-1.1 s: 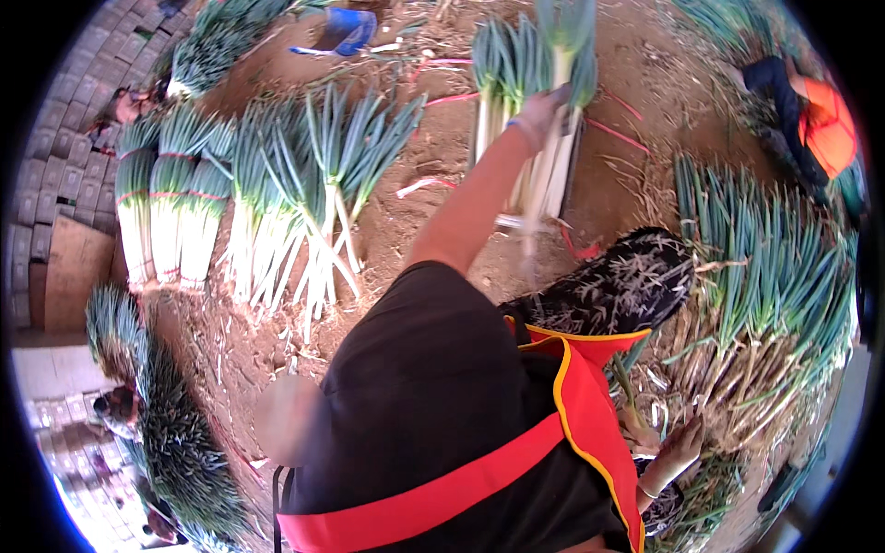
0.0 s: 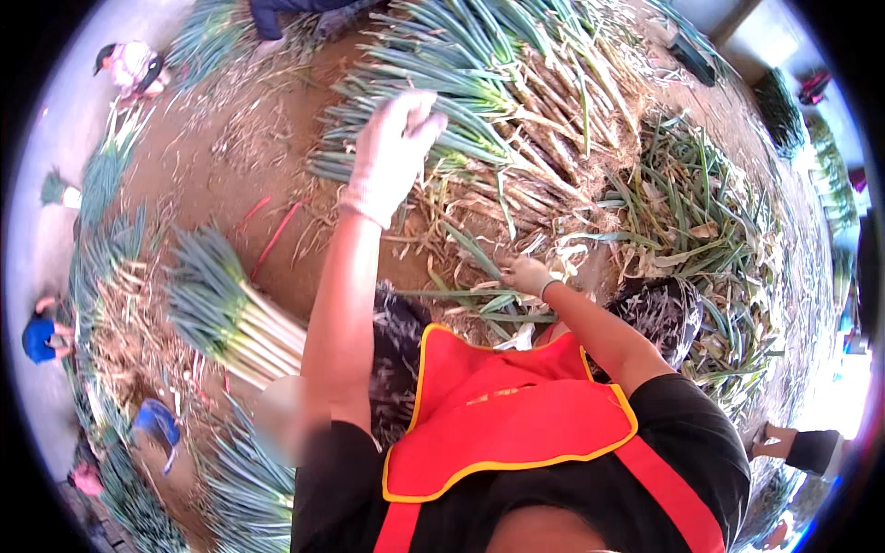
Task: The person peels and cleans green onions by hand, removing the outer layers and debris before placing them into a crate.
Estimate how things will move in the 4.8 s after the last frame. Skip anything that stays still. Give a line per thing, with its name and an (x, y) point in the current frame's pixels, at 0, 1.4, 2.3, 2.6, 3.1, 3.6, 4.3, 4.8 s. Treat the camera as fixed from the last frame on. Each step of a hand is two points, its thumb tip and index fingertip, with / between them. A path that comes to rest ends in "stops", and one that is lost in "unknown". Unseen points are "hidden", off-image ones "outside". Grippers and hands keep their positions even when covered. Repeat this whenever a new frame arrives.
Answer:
long green onion with forked leaves: hidden (424, 107) (451, 103) (431, 118) (409, 125) (384, 135) (351, 164) (359, 144)
left hand: (434, 133)/(422, 111) (435, 128)/(443, 137) (472, 171)/(466, 183) (415, 126)/(431, 123) (390, 114)/(408, 102) (330, 111)/(366, 91) (284, 117)/(319, 107) (323, 107)/(344, 100)
right hand: (502, 276)/(504, 264) (475, 211)/(474, 203) (480, 202)/(478, 208) (484, 213)/(475, 220) (418, 166)/(432, 147) (453, 225)/(454, 219) (435, 226)/(425, 225) (480, 232)/(481, 225)

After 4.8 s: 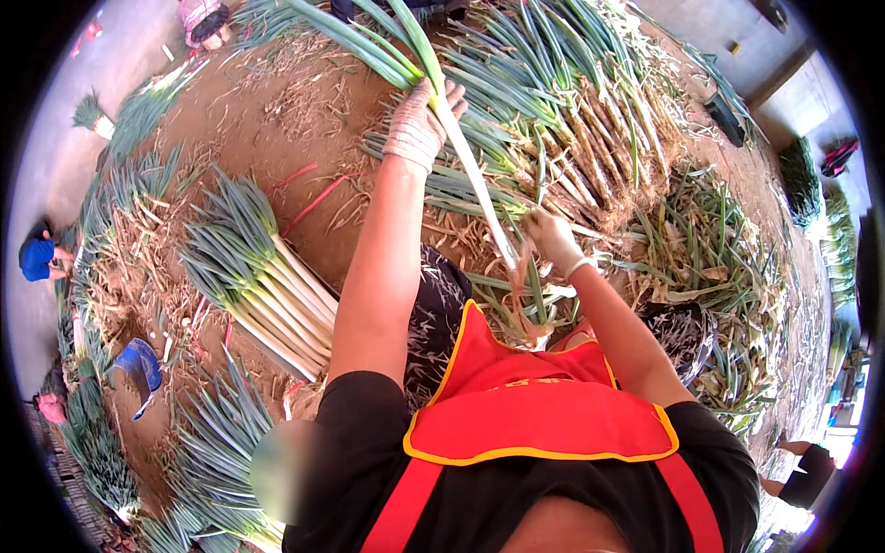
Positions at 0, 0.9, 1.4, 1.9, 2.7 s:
long green onion with forked leaves: (447, 118) (444, 123) (453, 111) (459, 102) (517, 133)
left hand: (425, 76)/(442, 77) (410, 68)/(431, 72) (420, 64)/(449, 66) (447, 64)/(454, 67) (506, 94)/(510, 87)
right hand: (528, 226)/(528, 221) (495, 242)/(497, 252) (530, 207)/(512, 229) (515, 207)/(510, 201) (514, 109)/(522, 101)

